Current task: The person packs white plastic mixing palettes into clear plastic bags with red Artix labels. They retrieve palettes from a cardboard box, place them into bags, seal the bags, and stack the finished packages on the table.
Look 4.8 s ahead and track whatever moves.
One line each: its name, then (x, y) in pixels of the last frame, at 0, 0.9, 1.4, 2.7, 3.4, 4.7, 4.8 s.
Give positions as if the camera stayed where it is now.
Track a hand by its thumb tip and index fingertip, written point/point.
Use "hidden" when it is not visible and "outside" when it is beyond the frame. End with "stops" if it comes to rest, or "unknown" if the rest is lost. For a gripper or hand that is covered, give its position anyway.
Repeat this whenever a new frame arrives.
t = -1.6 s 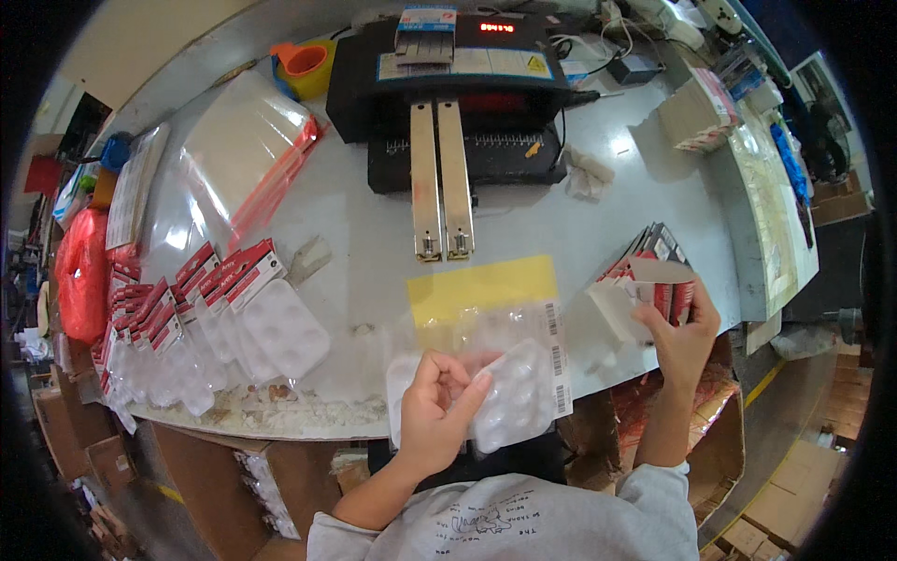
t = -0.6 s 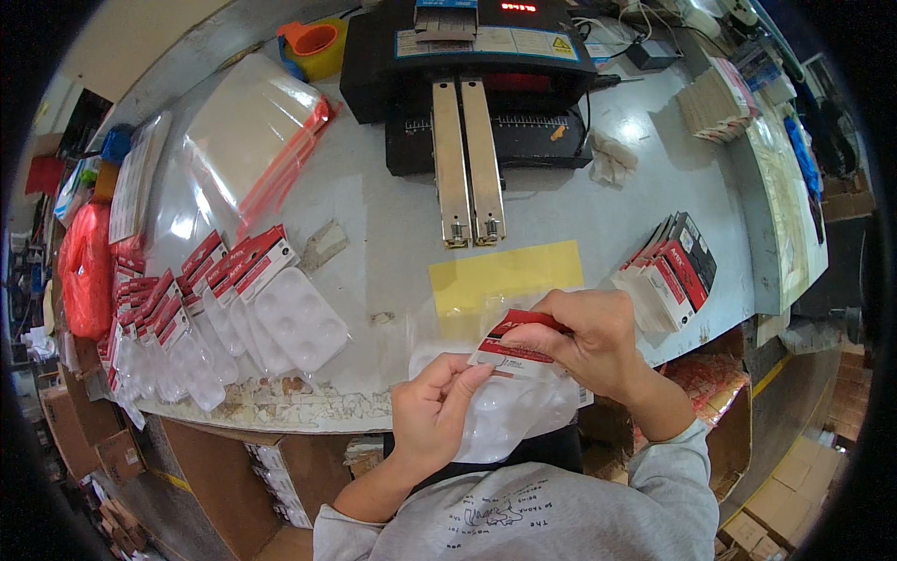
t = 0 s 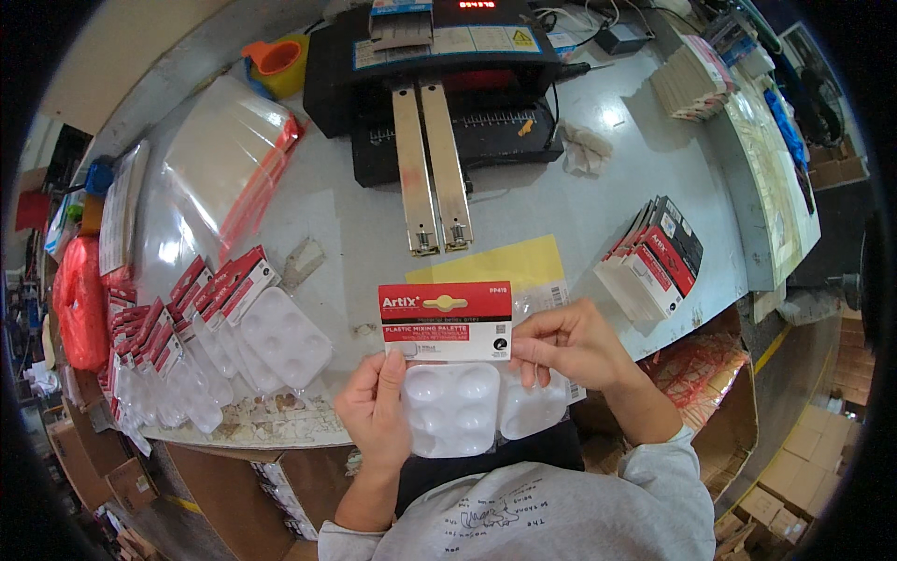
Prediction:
bagged white palette: (451, 408) (452, 358) (454, 335) (329, 256) stops
red Artix header card: (446, 321) (434, 265) (433, 244) (282, 213) stops
bagged white palette: hidden (433, 420) (433, 420) (433, 420) (459, 408) (494, 419) (492, 419)
black electric double stapler: (432, 84) (432, 84) (432, 84) (431, 94) (436, 107) stops
left hand: (395, 358)/(406, 353) (394, 292)/(402, 310) (392, 266)/(401, 290) (361, 121)/(302, 99) (437, 377)/(397, 367) (474, 384)/(480, 379) (472, 381)/(479, 376)
right hand: (515, 344)/(504, 353) (491, 276)/(490, 293) (491, 250)/(487, 262) (538, 90)/(552, 53) (634, 270)/(673, 203) (489, 352)/(520, 324) (484, 356)/(520, 328)

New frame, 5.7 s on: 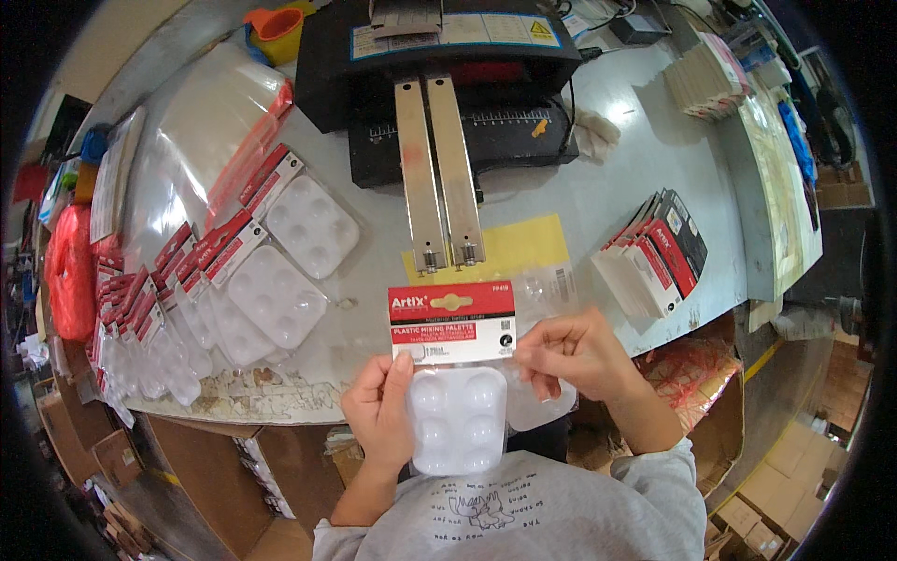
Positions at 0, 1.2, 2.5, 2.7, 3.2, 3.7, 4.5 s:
bagged white palette: (458, 418) (322, 339) stops
red Artix header card: (451, 321) (275, 274) stops
bagged white palette: (416, 355) (416, 355) (474, 420) (457, 415) (455, 377) (456, 379) (456, 344)
red Artix header card: hidden hidden (491, 348) (457, 327) (439, 283) (440, 283) (433, 246)
left hand: (401, 355)/(413, 368) (408, 346)/(392, 347) (440, 377)/(444, 376) (402, 363)/(415, 361) (395, 311)/(410, 326) (395, 315)/(412, 326) (394, 274)/(405, 299)
right hand: (523, 352)/(516, 363) (640, 278)/(688, 220) (517, 337)/(520, 319) (525, 360)/(517, 365) (498, 293)/(495, 315) (501, 299)/(499, 319) (497, 261)/(490, 276)

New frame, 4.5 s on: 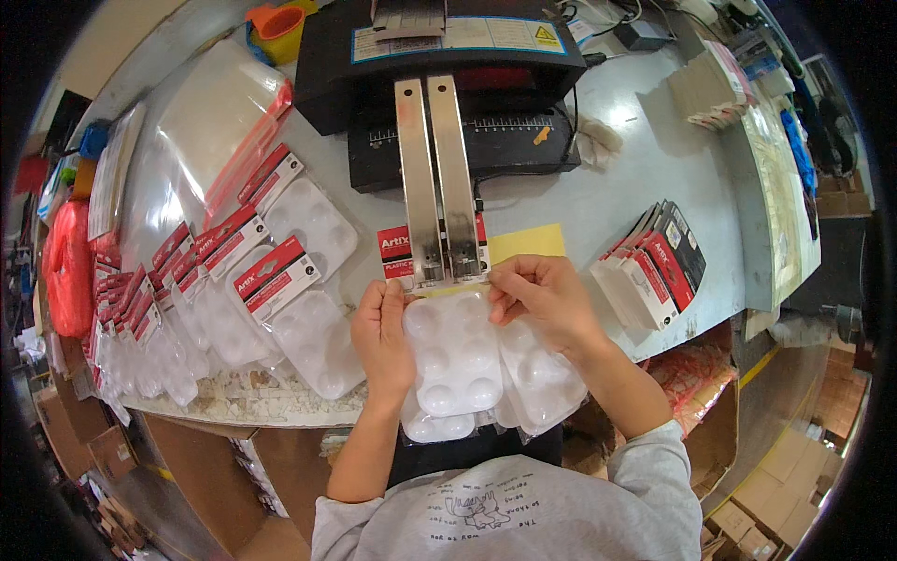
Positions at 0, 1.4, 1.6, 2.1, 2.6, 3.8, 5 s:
bagged white palette: (453, 352) (313, 363) stops
red Artix header card: (432, 252) (272, 284) stops
bagged white palette: (437, 422) (477, 429) (478, 432) (450, 420) (452, 420) (270, 385) (270, 385)
red Artix header card: hidden (513, 356) (513, 361) (453, 332) (447, 329) (227, 328) (227, 328)
left hand: (392, 280)/(403, 305) (447, 399)/(460, 390) (450, 397)/(458, 391) (399, 374)/(411, 377) (397, 367)/(409, 373) (258, 292)/(225, 275) (442, 347)/(440, 348)
right hand: (496, 270)/(488, 284) (501, 389)/(504, 354) (500, 394)/(501, 366) (523, 370)/(514, 375) (508, 368)/(506, 378) (591, 253)/(598, 210) (483, 354)/(484, 348)

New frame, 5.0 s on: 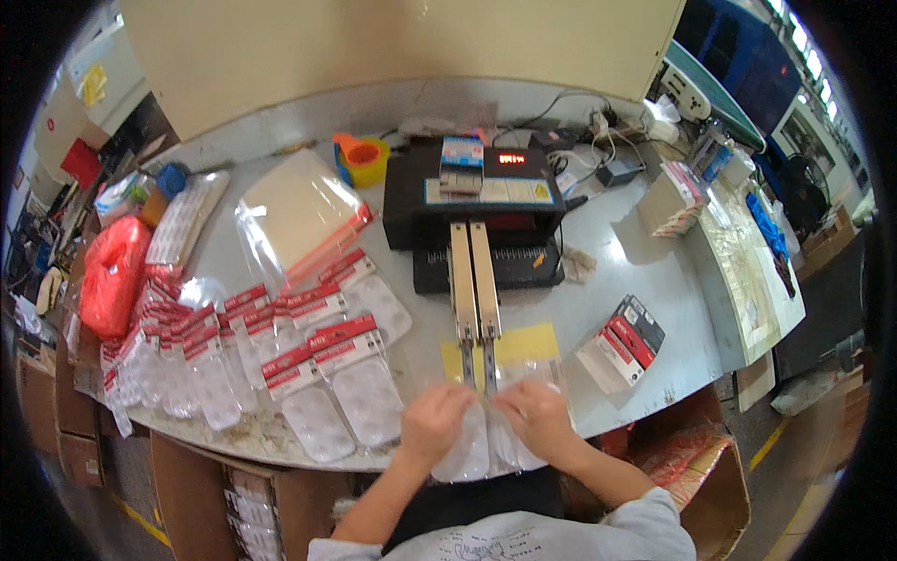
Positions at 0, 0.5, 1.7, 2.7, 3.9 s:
strip of staples: hidden hidden (466, 186) (486, 453) (495, 376)
strip of staples: hidden hidden (462, 185) (475, 450) (450, 418)
left hand: (467, 401)/(467, 400) (438, 172)/(438, 157) (447, 164)/(441, 149) (475, 454)/(479, 438) (434, 422)/(441, 419)
right hand: (498, 406)/(498, 401) (463, 178)/(466, 174) (481, 199)/(484, 195) (506, 455)/(488, 445) (514, 412)/(500, 383)

